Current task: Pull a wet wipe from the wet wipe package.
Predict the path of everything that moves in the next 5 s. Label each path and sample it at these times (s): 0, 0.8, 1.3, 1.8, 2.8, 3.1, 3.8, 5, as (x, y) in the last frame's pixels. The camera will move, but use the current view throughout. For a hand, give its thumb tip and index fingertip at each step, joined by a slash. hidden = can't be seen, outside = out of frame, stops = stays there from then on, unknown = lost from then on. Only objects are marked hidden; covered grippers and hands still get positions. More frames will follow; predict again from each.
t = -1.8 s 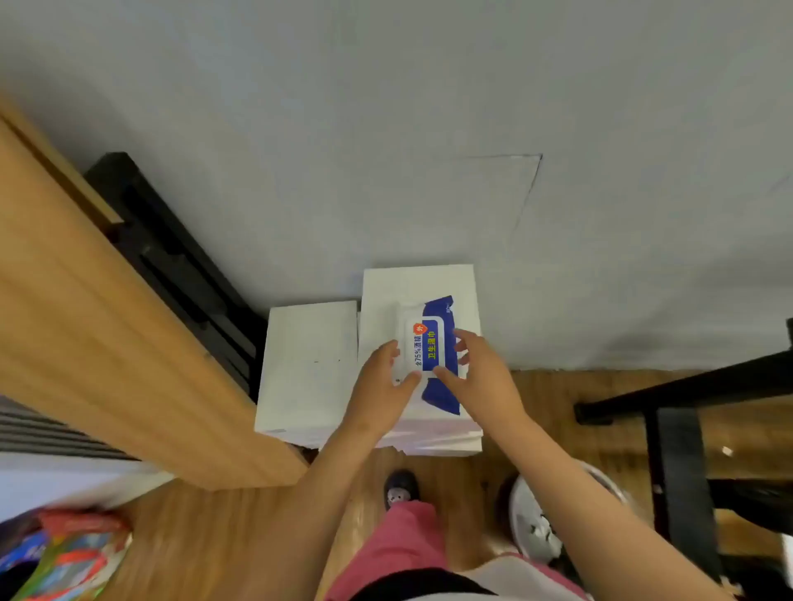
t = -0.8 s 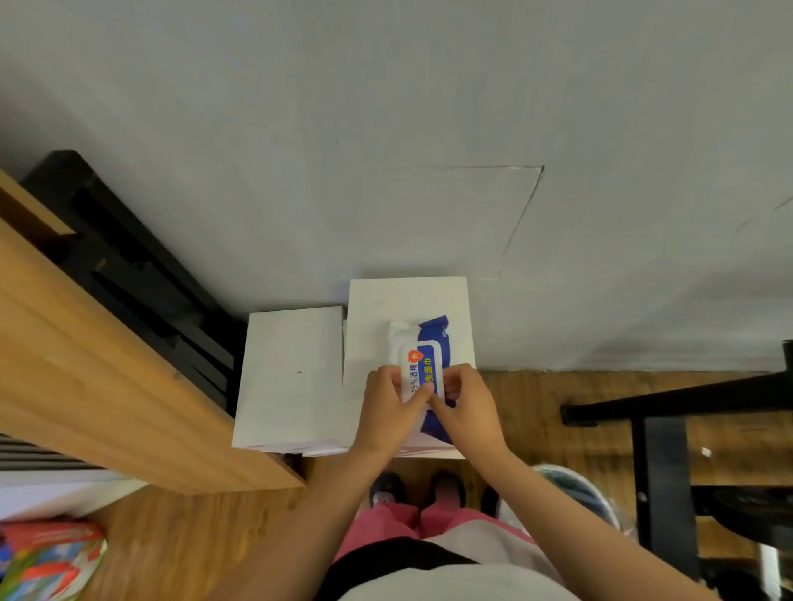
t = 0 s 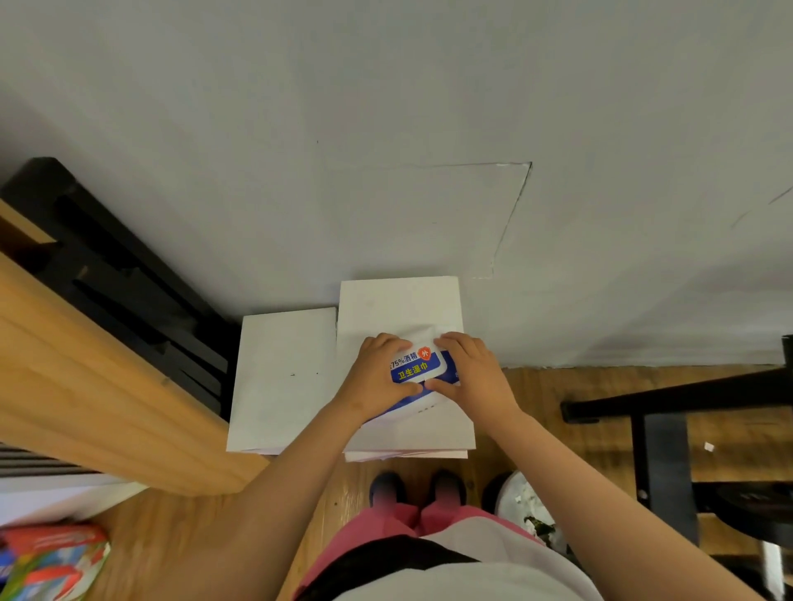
blue and white wet wipe package: (416, 369) (410, 380) (402, 379) (400, 385) (407, 394) (421, 385) (402, 389) (398, 390)
left hand: (422, 380)/(408, 338) (402, 339)/(400, 348) (387, 341)/(369, 330) (382, 357)/(382, 346) (426, 356)/(421, 351) (416, 351)/(409, 360) (379, 382)/(370, 388) (376, 387)/(371, 393)
right hand: (426, 378)/(436, 339) (427, 382)/(438, 341) (420, 364)/(428, 331) (433, 369)/(418, 349) (430, 362)/(425, 356) (432, 364)/(425, 356) (429, 367)/(423, 358) (427, 331)/(419, 343)

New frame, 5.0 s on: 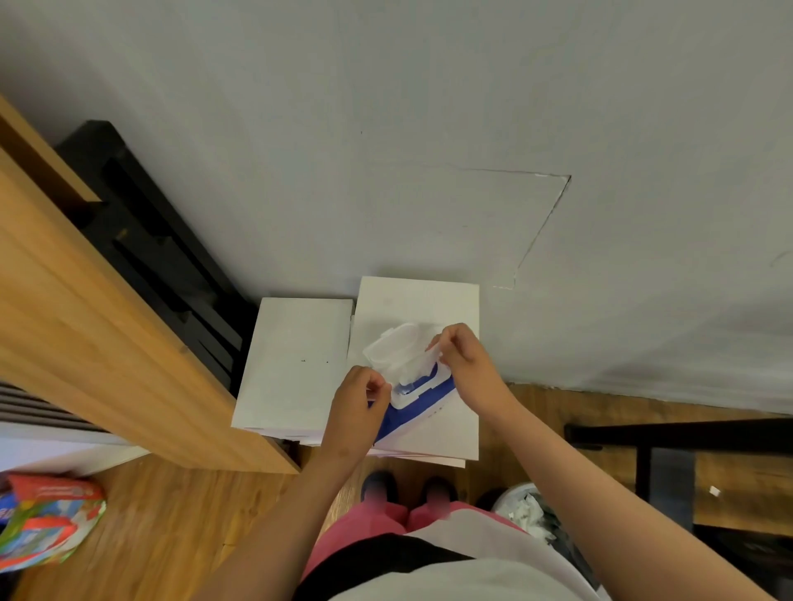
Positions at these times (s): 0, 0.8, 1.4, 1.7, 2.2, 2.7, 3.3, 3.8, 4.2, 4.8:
blue and white wet wipe package: (408, 388) (413, 389) (403, 396) (408, 394) (410, 391) (409, 392) (426, 377) (434, 368) (424, 375) (418, 374)
white wet wipe: (421, 361) (446, 344) (412, 367) (420, 363) (443, 351) (439, 353) (486, 368) (484, 379) (488, 374) (499, 381)
left hand: (386, 382)/(381, 387) (389, 381)/(381, 386) (391, 384)/(384, 387) (393, 384)/(383, 387) (387, 384)/(379, 387) (394, 385)/(385, 388) (420, 377)/(424, 366) (443, 387)/(435, 349) (426, 382)/(412, 341) (436, 403)/(426, 373)
right hand: (445, 333)/(436, 344) (457, 310)/(455, 317) (402, 385)/(411, 350) (420, 358)/(424, 349) (473, 303)/(468, 313) (428, 348)/(440, 330) (476, 337)/(480, 332) (471, 350)/(473, 348) (467, 357)/(473, 356) (477, 372)/(487, 368)

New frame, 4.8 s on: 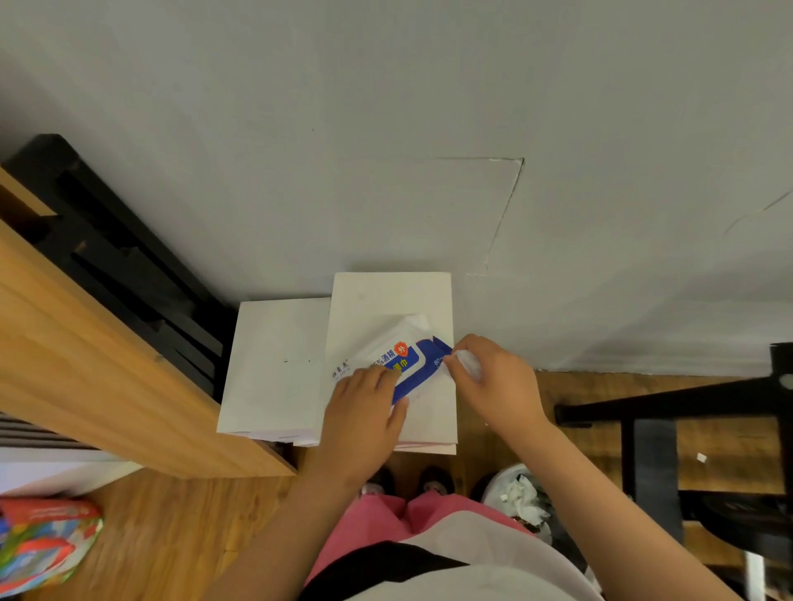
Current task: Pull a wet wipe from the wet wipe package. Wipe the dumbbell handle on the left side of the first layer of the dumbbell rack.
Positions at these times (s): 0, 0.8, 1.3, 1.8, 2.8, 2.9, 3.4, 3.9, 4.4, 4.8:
white wet wipe: (468, 364) outside outside outside outside outside outside outside outside outside
left hand: (408, 390)/(398, 362) (388, 593)/(381, 577) outside outside outside outside outside outside outside outside
right hand: (446, 357)/(457, 353) outside outside outside outside outside outside outside outside outside

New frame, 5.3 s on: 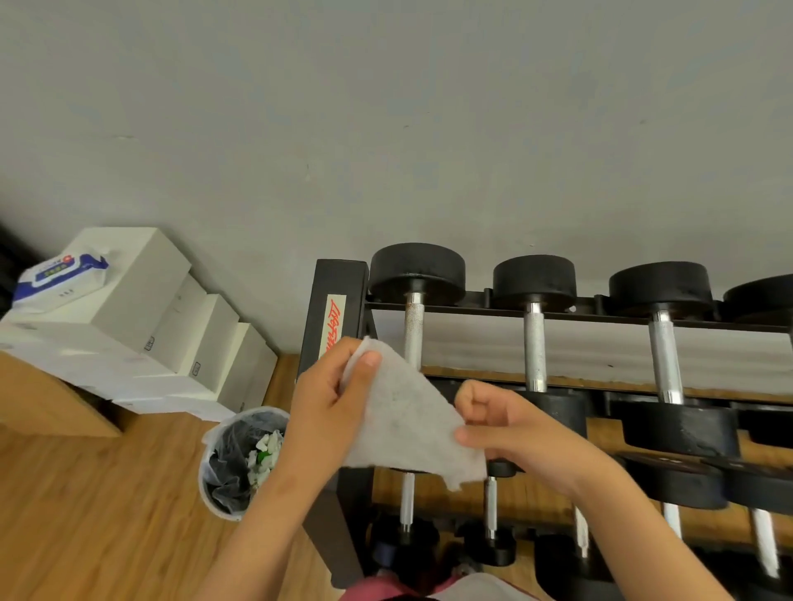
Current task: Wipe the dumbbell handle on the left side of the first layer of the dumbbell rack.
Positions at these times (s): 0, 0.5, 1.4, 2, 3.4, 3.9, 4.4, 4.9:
white wet wipe: (406, 419) (383, 402) (430, 391) (416, 407) (474, 263) (408, 266) (387, 256) (457, 269)
left hand: (379, 346)/(383, 362) (328, 330)/(341, 348) (428, 367)/(437, 358) (407, 367)/(415, 344) (390, 329)/(378, 301) (393, 293)/(376, 249) (391, 301)/(371, 259) (382, 305)/(372, 266)
right hand: (449, 434)/(459, 427) (446, 415)/(453, 424) (427, 369)/(415, 367) (430, 399)/(440, 331) (483, 255)/(481, 244) (428, 290)/(406, 260) (394, 290)/(386, 252) (447, 289)/(460, 254)

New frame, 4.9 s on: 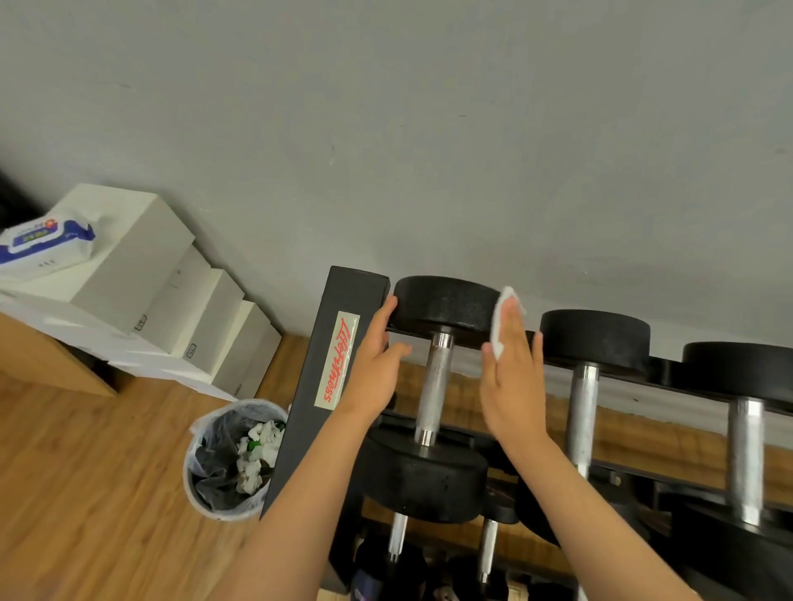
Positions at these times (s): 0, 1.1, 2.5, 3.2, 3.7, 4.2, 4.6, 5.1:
white wet wipe: (503, 318) (510, 347) (466, 499) (503, 393) (455, 368) (435, 360) (435, 361) (443, 360)
left hand: (403, 348)/(396, 296) (385, 405)/(387, 368) (358, 451)/(385, 436) (402, 423)/(415, 428) (396, 428)/(409, 438) stops
right hand: (487, 342)/(510, 300) (507, 366)/(509, 324) (452, 525)/(479, 478) (516, 393)/(507, 379) (465, 358)/(447, 349) (447, 340)/(435, 353) (447, 343)/(439, 358) (455, 341)/(446, 347)

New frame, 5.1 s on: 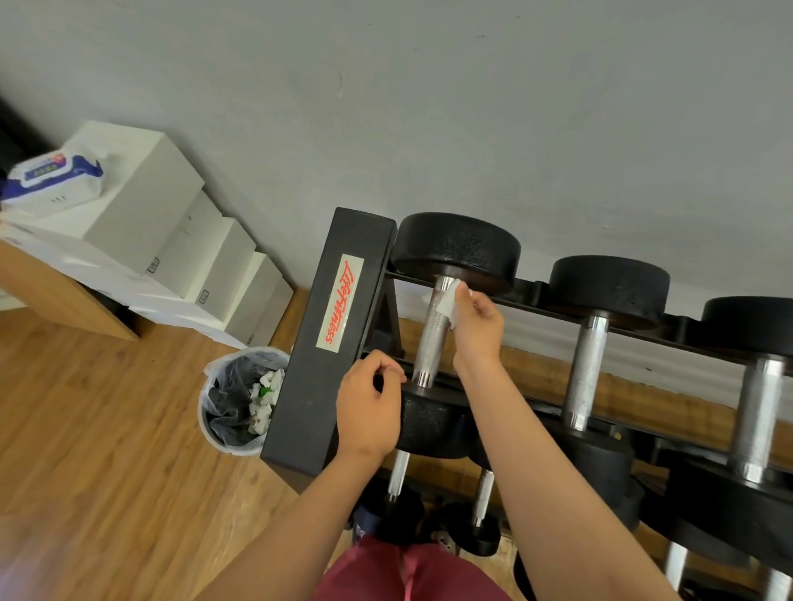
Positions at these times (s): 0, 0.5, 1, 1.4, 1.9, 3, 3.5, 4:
white wet wipe: (445, 305) (450, 309) (447, 303) (452, 314) (447, 334) (431, 339) (458, 358) (442, 373)
right hand: (458, 286)/(449, 292) (454, 290)/(447, 299) (455, 283)/(445, 294) (449, 303)/(444, 306) (440, 335)/(441, 338) (431, 349)/(446, 323) (463, 339)/(449, 345) (440, 359)/(439, 349)

